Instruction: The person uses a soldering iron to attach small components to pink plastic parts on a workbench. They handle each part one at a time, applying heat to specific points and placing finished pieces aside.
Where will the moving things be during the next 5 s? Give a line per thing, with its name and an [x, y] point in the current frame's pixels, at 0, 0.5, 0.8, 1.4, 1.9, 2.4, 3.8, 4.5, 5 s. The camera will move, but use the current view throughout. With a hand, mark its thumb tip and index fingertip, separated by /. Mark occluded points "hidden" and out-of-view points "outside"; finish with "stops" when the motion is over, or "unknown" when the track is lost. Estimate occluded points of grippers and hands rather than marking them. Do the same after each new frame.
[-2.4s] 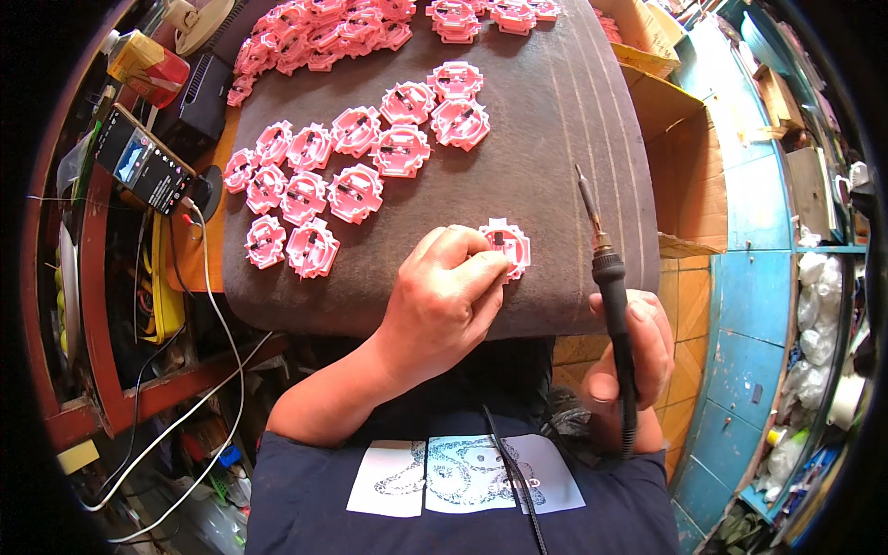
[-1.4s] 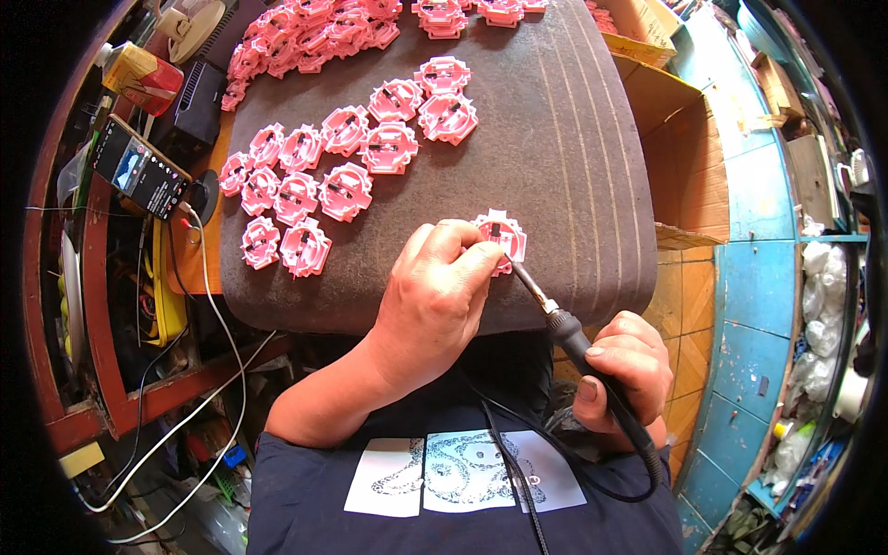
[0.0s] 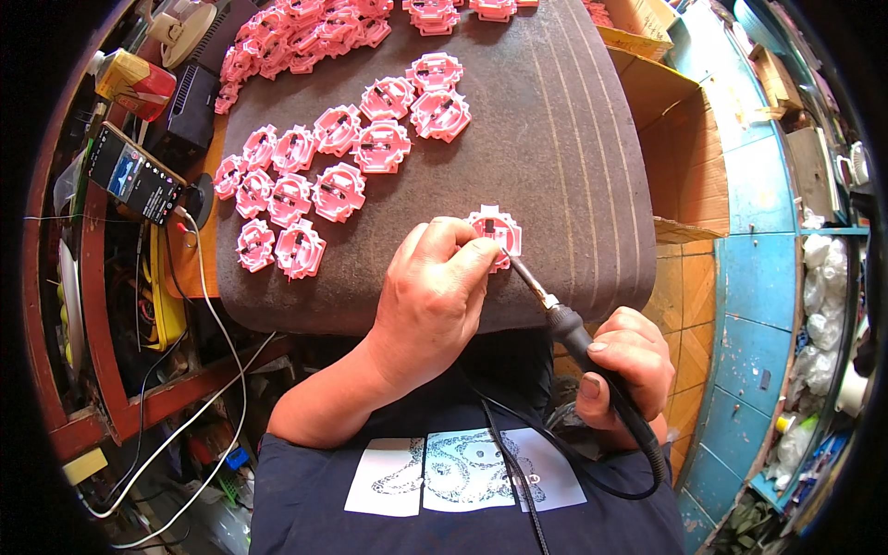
black soldering iron: [568, 327] [581, 211] [553, 175] [556, 181] [556, 181] [601, 166] [533, 203] [537, 238] [547, 226]
pink plastic part: hidden [496, 236] [496, 238] [496, 237] [494, 237] [532, 193] [556, 173] stops
pink plastic part: [440, 114] [440, 114] [440, 114] [440, 114] [440, 114] [443, 106] [458, 238] stops
right hand: [565, 377]/[595, 346] [549, 274]/[552, 243] [499, 274]/[523, 205] [495, 275]/[524, 214] [496, 272]/[525, 212] [533, 220]/[571, 167] [485, 275]/[495, 248] [488, 291]/[492, 287] [487, 295]/[501, 273]

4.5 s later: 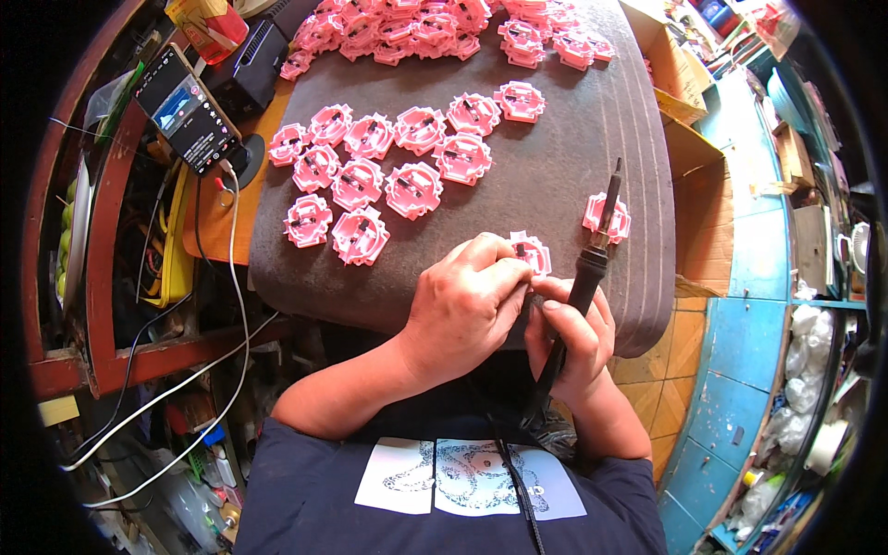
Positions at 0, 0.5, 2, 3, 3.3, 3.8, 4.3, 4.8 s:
black soldering iron: [590, 271] [600, 262] [580, 349] [616, 303] [593, 255] [605, 265] [591, 336] [587, 341]
right hand: [533, 310]/[550, 306] [534, 314]/[560, 295] [572, 378]/[595, 361] [586, 354]/[620, 324] [557, 304]/[573, 280] [557, 328]/[587, 289] [585, 390]/[602, 351] [585, 392]/[598, 354]

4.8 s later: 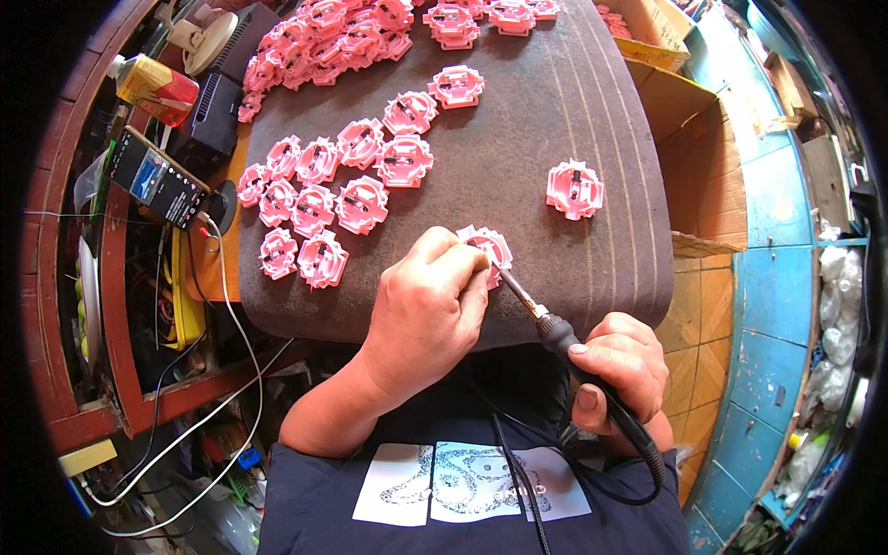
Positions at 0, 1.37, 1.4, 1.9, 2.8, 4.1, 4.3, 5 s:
black soldering iron: [558, 336] [572, 326] [574, 322] [583, 239] [811, 428] [676, 222] [539, 194] [628, 145]
pink plastic part: [484, 257] [483, 258] [483, 257] [483, 257] [482, 260] [485, 258] [499, 253] [567, 159]
pink plastic part: [457, 86] [457, 86] [457, 86] [457, 86] [457, 86] [457, 86] [457, 86] [502, 140]
left hand: [480, 274]/[482, 267] [478, 277]/[479, 270] [478, 276]/[479, 270] [478, 275]/[478, 267] [477, 278]/[478, 271] [480, 281]/[483, 271] [480, 276]/[491, 259] [496, 163]/[497, 148]
right hand: [561, 393]/[573, 349] [575, 384]/[588, 341] [575, 381]/[590, 339] [551, 306]/[554, 288] unknown

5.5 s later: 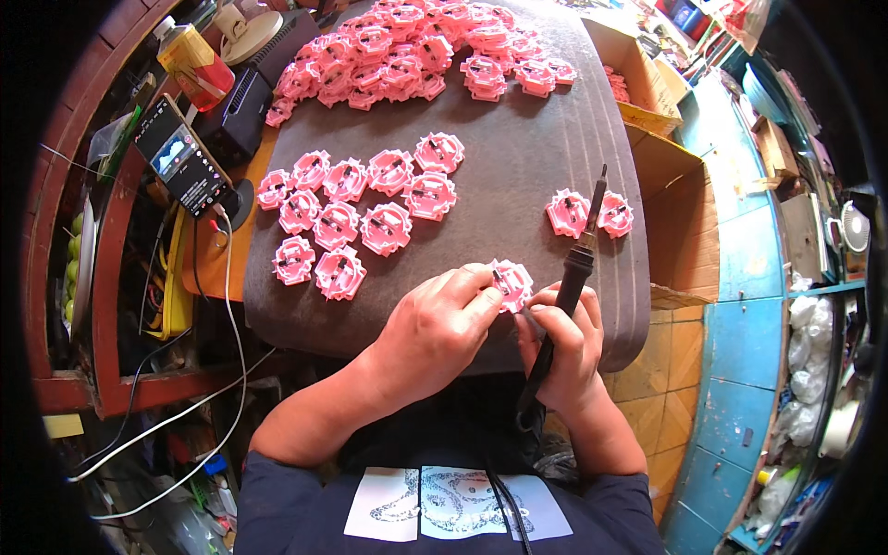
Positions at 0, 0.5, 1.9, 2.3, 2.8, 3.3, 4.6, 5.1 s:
black soldering iron: [577, 266] [567, 256] [561, 267] [584, 321] [560, 367] [560, 363] [565, 350] [597, 308]
left hand: [483, 317]/[496, 295] [493, 323]/[507, 298] [502, 306]/[502, 298] stops
right hand: [522, 316]/[537, 307] [519, 318]/[532, 302] [514, 321]/[531, 307] [560, 414]/[598, 344] [552, 408]/[571, 383] [558, 403]/[579, 379] [573, 392]/[592, 362] [577, 364]/[601, 330]

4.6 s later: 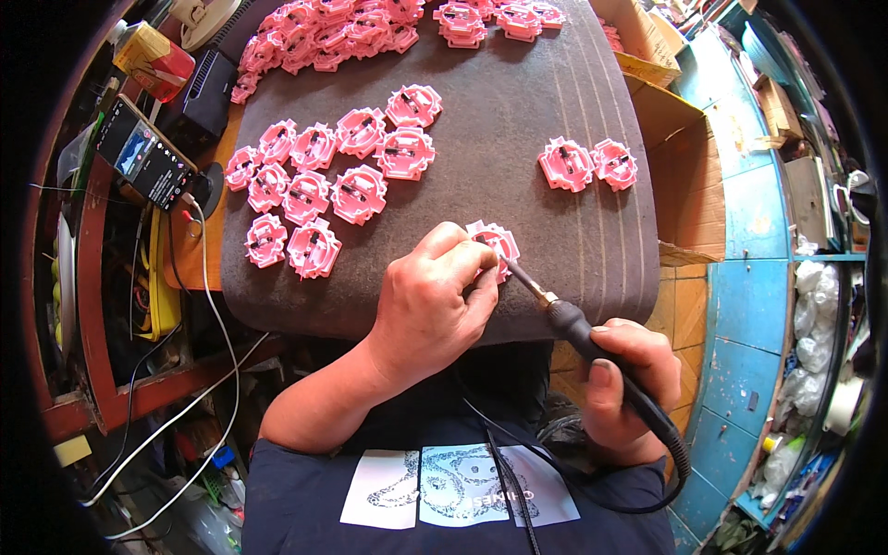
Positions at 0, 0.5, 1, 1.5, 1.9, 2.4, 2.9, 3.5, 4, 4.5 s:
black soldering iron: [569, 321] [605, 272] [578, 210] [558, 201] [558, 202] [608, 160] [568, 232] [558, 216] [554, 251] [549, 239]
pink plastic part: [491, 250] [495, 250] [495, 250] [496, 249] [492, 250] [527, 193] stops
pink plastic part: [404, 153] [404, 153] [404, 153] [404, 153] [404, 153] [431, 153] [480, 247] stops
left hand: [495, 275]/[490, 270] [494, 275]/[490, 269] [493, 273]/[491, 264] [493, 274]/[493, 263] [493, 274]/[494, 258] [431, 185]/[427, 166] [473, 291]/[481, 259] [480, 289]/[491, 266] [478, 279]/[484, 265] [476, 280]/[482, 264]
right hand: [580, 368]/[600, 334] [584, 336]/[610, 299] [502, 294]/[533, 244] [492, 286]/[516, 228] [493, 284]/[517, 230] [534, 230]/[556, 179] [500, 290]/[510, 274] [498, 283]/[516, 262] [490, 306]/[499, 297] [490, 299]/[500, 284]

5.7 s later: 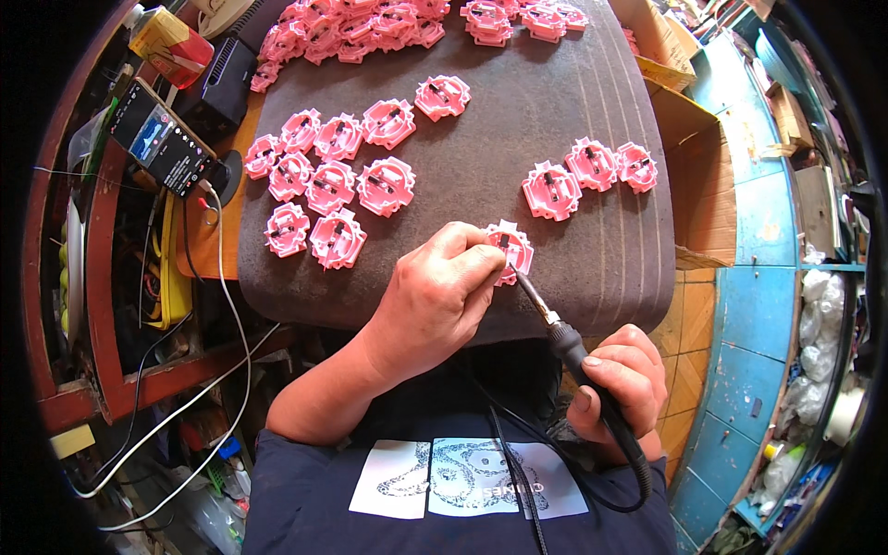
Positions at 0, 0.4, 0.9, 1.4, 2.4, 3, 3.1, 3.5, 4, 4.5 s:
black soldering iron: [568, 344] [566, 344] [566, 344] [565, 343] [609, 280] [591, 216] [589, 214] stops
left hand: [492, 275]/[500, 263] [495, 275]/[502, 264] [496, 274]/[505, 262] [496, 274]/[505, 262] [498, 273]/[504, 262] [497, 276]/[507, 258] [497, 276]/[507, 258] [498, 276]/[509, 257] [500, 276]/[508, 259] [459, 260]/[464, 236]
right hand: [566, 383]/[585, 359] [562, 380]/[584, 358] [565, 381]/[586, 359] [564, 378]/[589, 357] [582, 337]/[608, 311] [506, 288]/[543, 243] stops

